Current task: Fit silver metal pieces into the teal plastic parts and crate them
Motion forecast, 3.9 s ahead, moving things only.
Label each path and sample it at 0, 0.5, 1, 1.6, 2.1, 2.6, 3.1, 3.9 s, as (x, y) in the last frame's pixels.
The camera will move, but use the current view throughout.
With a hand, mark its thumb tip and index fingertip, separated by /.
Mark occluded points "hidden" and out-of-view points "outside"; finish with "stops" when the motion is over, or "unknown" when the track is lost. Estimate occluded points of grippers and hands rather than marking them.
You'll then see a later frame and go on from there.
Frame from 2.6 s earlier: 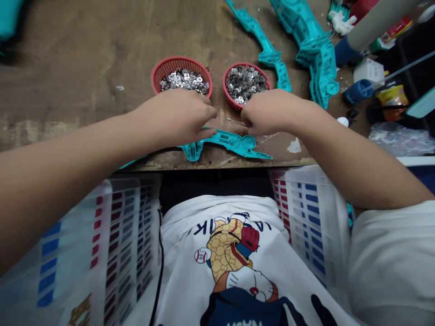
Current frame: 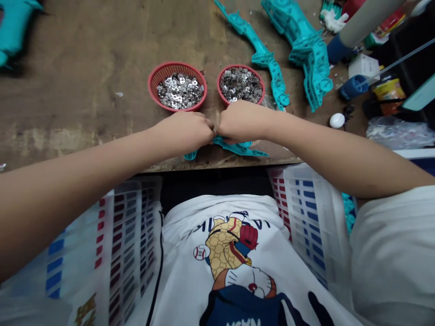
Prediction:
teal plastic part: (197, 145) (196, 145) (195, 145) (195, 145) (194, 95) (264, 43) (259, 54) (263, 54)

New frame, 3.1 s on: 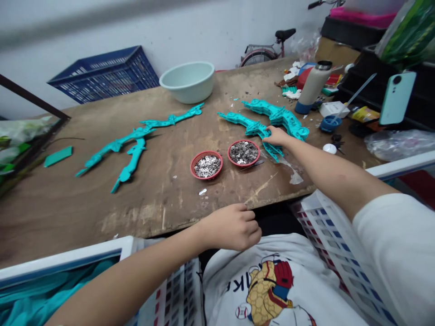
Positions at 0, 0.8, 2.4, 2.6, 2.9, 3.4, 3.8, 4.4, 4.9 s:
teal plastic part: (137, 149) (137, 149) (218, 196) (223, 200) (228, 200) (224, 193) (220, 188) (216, 188) (217, 183)
left hand: (258, 231)/(249, 234) (212, 183)/(203, 187) (179, 201)/(181, 198) unknown
right hand: (263, 140)/(266, 130) (260, 143)/(270, 128) (238, 194)/(236, 188) (239, 189)/(237, 181) (246, 156)/(244, 155) (243, 158)/(242, 157) (241, 152)/(241, 151) (243, 152)/(234, 152) (238, 154)/(232, 156)

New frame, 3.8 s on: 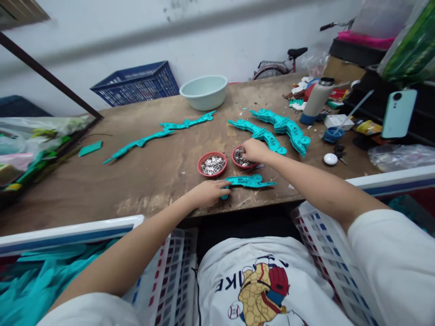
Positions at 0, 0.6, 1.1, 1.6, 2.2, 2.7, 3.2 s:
teal plastic part: hidden hidden hidden hidden (48, 316) outside outside
left hand: (218, 196)/(228, 195) (219, 199)/(222, 195) (220, 196)/(224, 193) (97, 185)/(97, 164) (56, 303)/(49, 290) (114, 298)/(144, 262) (129, 262)/(146, 215)
right hand: (244, 155)/(245, 155) (246, 155)/(238, 155) (242, 156)/(236, 158) (246, 152)/(242, 152) (236, 156)/(246, 155) (156, 285)/(110, 233) (160, 233)/(132, 198)

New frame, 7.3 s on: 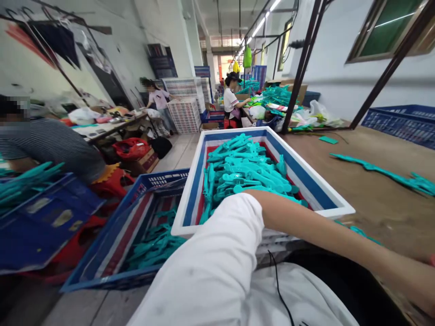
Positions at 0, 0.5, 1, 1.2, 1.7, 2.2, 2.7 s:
teal plastic part: (364, 235) (364, 235) (364, 235) (364, 235) outside outside outside
teal plastic part: hidden (427, 150) (376, 173) (387, 174) (387, 180) stops

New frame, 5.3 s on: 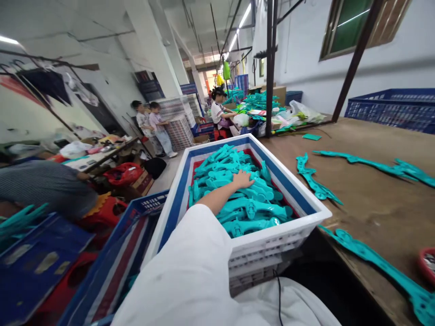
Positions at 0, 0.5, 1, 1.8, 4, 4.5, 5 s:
teal plastic part: hidden (241, 171) (256, 164) (252, 144) (393, 170) (355, 163) (315, 183)
teal plastic part: hidden hidden hidden hidden (230, 178) (234, 175) (236, 127)
left hand: (255, 182)/(251, 175) (246, 180)/(246, 176) (237, 154)/(244, 153) (282, 212)/(299, 187) (222, 160)/(216, 161) (225, 178)/(219, 171) (246, 160)/(243, 160)

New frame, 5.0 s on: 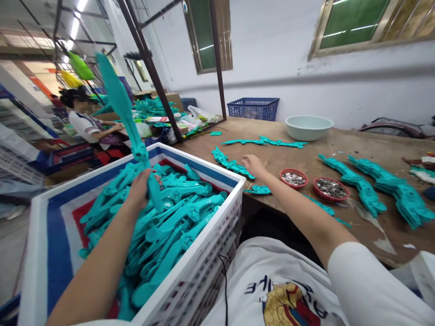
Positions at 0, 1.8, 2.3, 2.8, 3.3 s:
teal plastic part: (136, 140) (227, 127) (232, 163) stops
left hand: (166, 169)/(162, 172) (78, 167)/(14, 125) unknown
right hand: (239, 160)/(237, 155) (244, 148)/(241, 146) (272, 164)/(269, 163) (318, 185)/(323, 187) (332, 193)/(327, 193)

